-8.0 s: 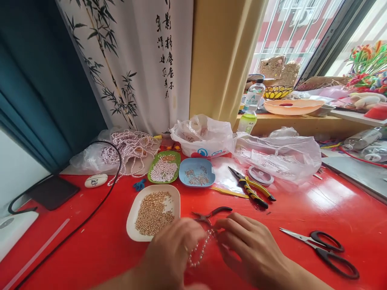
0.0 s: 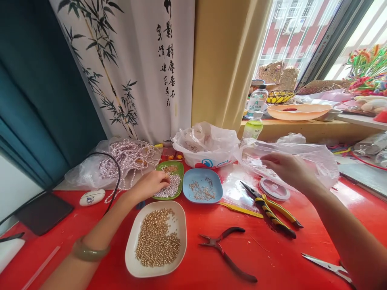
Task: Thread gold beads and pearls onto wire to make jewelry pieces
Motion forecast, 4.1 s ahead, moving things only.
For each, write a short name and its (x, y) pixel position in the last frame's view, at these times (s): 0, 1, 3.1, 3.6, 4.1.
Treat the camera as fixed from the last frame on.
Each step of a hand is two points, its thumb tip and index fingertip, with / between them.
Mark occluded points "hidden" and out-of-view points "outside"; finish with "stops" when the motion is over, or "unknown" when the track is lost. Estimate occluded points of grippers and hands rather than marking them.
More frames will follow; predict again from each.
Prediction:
left hand: (167, 183)/(170, 186) (153, 182)/(158, 183) (209, 231)/(207, 236) (242, 272)/(249, 250) (242, 273)/(239, 252)

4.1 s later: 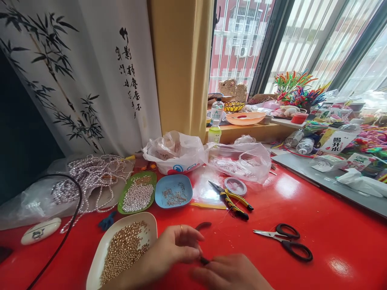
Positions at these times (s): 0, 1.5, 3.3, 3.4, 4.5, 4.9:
round clear wire spool: (235, 186) (186, 219) (197, 187) (200, 180) stops
length of thin beading wire: hidden hidden hidden (197, 235) (189, 200) (179, 190)
left hand: (201, 255)/(202, 240) (183, 213)/(187, 197) (194, 177)/(196, 175) (203, 170)/(201, 167) (169, 211)/(174, 218) (158, 202)/(160, 207)
right hand: (203, 280)/(192, 274) (201, 229)/(190, 228) unknown

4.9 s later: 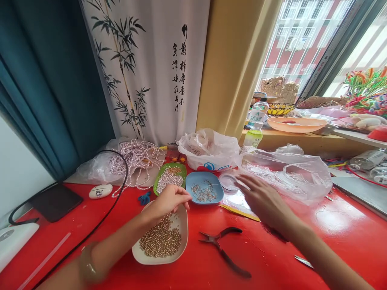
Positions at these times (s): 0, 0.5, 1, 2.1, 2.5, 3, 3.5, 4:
length of thin beading wire: (212, 189) (200, 206) (196, 215) (195, 209) (195, 209) (196, 209) (195, 212) (187, 205)
left hand: (192, 195)/(192, 200) (190, 205)/(192, 209) (190, 214)/(192, 219) (169, 210)/(175, 213) (173, 212)/(178, 215) (173, 214)/(175, 220) (170, 214)/(176, 216) (177, 207)/(180, 209)
right hand: (249, 192)/(233, 186) (214, 214)/(209, 217) (201, 217)/(199, 223) (198, 210)/(200, 219) (199, 210)/(200, 218) (199, 211)/(200, 219) (199, 213)/(200, 220) (190, 207)/(190, 214)

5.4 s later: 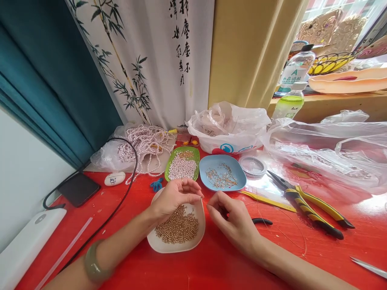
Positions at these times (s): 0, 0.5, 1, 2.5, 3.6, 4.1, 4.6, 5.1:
length of thin beading wire: (206, 203) (204, 200) (207, 195) (208, 198) (212, 195) (219, 191) stops
left hand: (201, 198)/(198, 190) (203, 200)/(200, 194) (183, 172)/(184, 173) (210, 170)/(214, 173) (209, 172)/(208, 174) (217, 187)/(214, 186) (219, 187)/(216, 188) (220, 189)/(217, 191)
right hand: (211, 207)/(216, 215) (206, 202)/(208, 211) (209, 195)/(210, 204) (210, 197)/(212, 207) (215, 196)/(218, 208) (222, 194)/(220, 205) stops

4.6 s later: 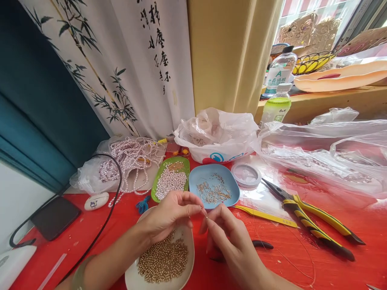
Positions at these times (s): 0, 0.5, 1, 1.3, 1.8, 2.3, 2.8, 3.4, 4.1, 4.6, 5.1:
length of thin beading wire: (206, 216) (206, 215) (205, 212) (202, 225) (200, 228) (199, 227) (198, 228) (198, 228) (195, 230) (196, 227) (199, 225)
left hand: (204, 208)/(202, 208) (205, 210)/(203, 211) (200, 203)/(200, 202) (197, 189)/(201, 190) (205, 181)/(207, 185) (207, 175)/(207, 178) (226, 190)/(227, 191) (219, 182)/(222, 183) (228, 184)/(227, 186) (227, 178)/(224, 176) (192, 223)/(190, 216)
right hand: (206, 217)/(209, 230) (207, 216)/(209, 230) (207, 213)/(207, 227) (206, 223)/(206, 237) (204, 230)/(207, 242) (204, 228)/(206, 240) (204, 231)/(205, 239) (203, 231)/(204, 239) (202, 235)/(200, 241) (202, 231)/(200, 239) (202, 228)/(207, 244)

